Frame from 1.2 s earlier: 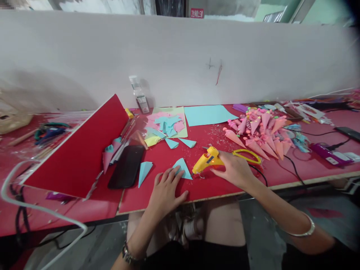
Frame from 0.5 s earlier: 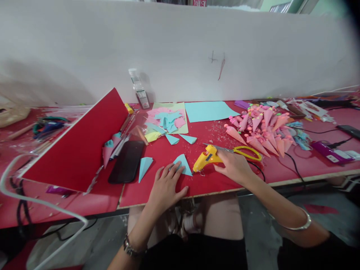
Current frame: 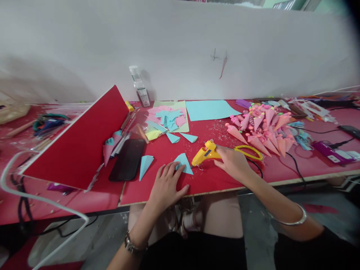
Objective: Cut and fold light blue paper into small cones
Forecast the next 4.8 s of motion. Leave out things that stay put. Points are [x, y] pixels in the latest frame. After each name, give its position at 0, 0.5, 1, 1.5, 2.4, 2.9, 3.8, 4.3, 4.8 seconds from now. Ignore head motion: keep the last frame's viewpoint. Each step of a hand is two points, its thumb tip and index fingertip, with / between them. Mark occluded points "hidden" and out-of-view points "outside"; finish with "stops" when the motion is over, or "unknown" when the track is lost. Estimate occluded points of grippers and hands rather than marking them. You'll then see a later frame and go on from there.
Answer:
yellow hot glue gun: [207, 152] [205, 149] [202, 144] [201, 142] [226, 129] stops
right hand: [216, 159]/[213, 149] [214, 156]/[212, 147] [210, 152]/[209, 144] [208, 149]/[207, 142] [230, 142]/[228, 138] [201, 166]/[188, 163] [192, 162]/[182, 165] [206, 171]/[192, 175] [210, 172]/[199, 177]

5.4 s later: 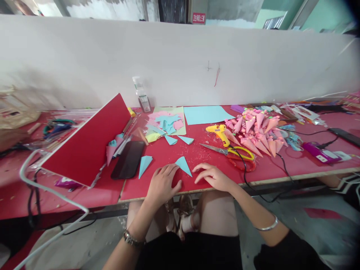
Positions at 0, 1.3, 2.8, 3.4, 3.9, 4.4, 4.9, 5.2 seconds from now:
light blue paper cone: [183, 165] [191, 162] [190, 162] [190, 162] [192, 163] [192, 160] [182, 137] [177, 137]
left hand: [179, 180]/[180, 167] [143, 153]/[134, 143] [123, 172]/[116, 160] [119, 168]/[112, 158] [183, 165]/[183, 156] [189, 159]/[186, 150] [180, 133]/[175, 141] [175, 132]/[173, 139]
right hand: [203, 174]/[193, 181] [192, 173]/[187, 165] [194, 172]/[188, 166] [194, 171]/[189, 164] [193, 169]/[188, 162] [195, 165]/[191, 152] [179, 136]/[180, 141] [177, 138]/[177, 144]

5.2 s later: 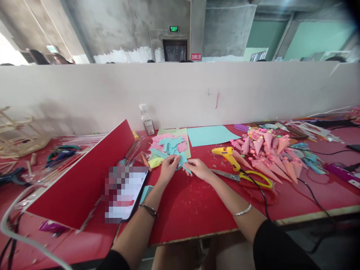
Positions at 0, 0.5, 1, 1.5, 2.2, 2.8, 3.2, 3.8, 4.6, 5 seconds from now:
left hand: [181, 157]/[179, 165] [180, 156]/[176, 168] [174, 154]/[174, 166] [180, 156]/[175, 169] [184, 159]/[182, 174] [181, 157]/[177, 168] [180, 156]/[177, 167] [183, 158]/[179, 170] [180, 157]/[177, 168] [183, 158]/[180, 166]

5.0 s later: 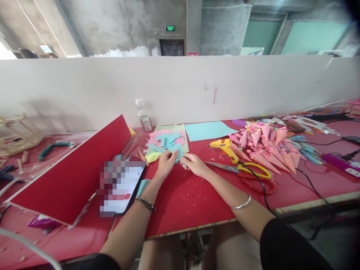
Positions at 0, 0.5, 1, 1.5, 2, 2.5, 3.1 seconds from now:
left hand: [179, 150]/[177, 158] [179, 149]/[176, 160] [171, 146]/[172, 158] [183, 152]/[179, 163] [173, 146]/[171, 161] [177, 149]/[173, 159] [176, 149]/[173, 158]

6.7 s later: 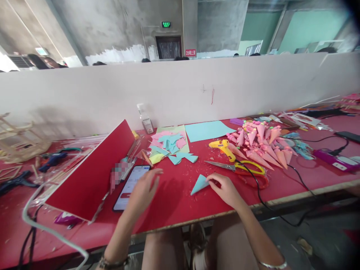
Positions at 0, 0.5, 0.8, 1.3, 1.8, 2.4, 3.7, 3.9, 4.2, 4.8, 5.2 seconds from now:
yellow hot glue gun: [222, 147] [222, 147] [222, 147] [222, 143] [222, 154] [217, 173] [214, 171] [213, 168] [210, 165] [207, 160] [219, 145]
light blue paper cone: [200, 184] [201, 189] [194, 188] [195, 184] stops
left hand: [158, 178]/[163, 173] [197, 199]/[202, 190] [191, 201]/[195, 189] [196, 204]/[197, 190] [199, 207]/[195, 188] [197, 206]/[197, 190] [196, 206]/[195, 190] [196, 205]/[194, 190] [195, 205]/[193, 190] [194, 204]/[193, 190] [189, 198]/[193, 191]
right hand: [211, 182]/[206, 183] [213, 183]/[208, 186] [233, 159]/[232, 154] [231, 151]/[229, 145] [220, 168]/[230, 156] [224, 182]/[224, 170] [225, 177]/[221, 167] [224, 175]/[220, 165] [221, 172]/[220, 166] [217, 168]/[217, 162] [223, 155]/[225, 147]

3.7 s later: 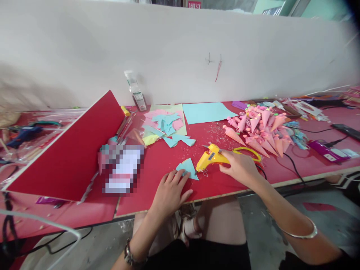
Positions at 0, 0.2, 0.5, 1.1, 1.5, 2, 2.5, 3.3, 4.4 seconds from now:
yellow hot glue gun: [211, 157] [210, 154] [207, 150] [205, 145] [219, 130] [221, 128] stops
light blue paper cone: [188, 168] [188, 168] [188, 168] [188, 169] [189, 169] [188, 168] [185, 147] [185, 138] [182, 141]
left hand: [191, 189]/[190, 174] [190, 189]/[189, 174] [190, 189]/[188, 174] [189, 188]/[188, 175] [184, 182]/[189, 175] [182, 173]/[180, 170] [181, 154]/[178, 155] [184, 140]/[185, 139] [182, 139]/[181, 139]
right hand: [222, 163]/[219, 154] [221, 161]/[218, 151] [219, 158]/[218, 152] [214, 153]/[215, 148] [223, 141]/[226, 132] [230, 139]/[231, 134] [221, 144]/[218, 146] [191, 138]/[186, 140] [185, 147]/[188, 153]

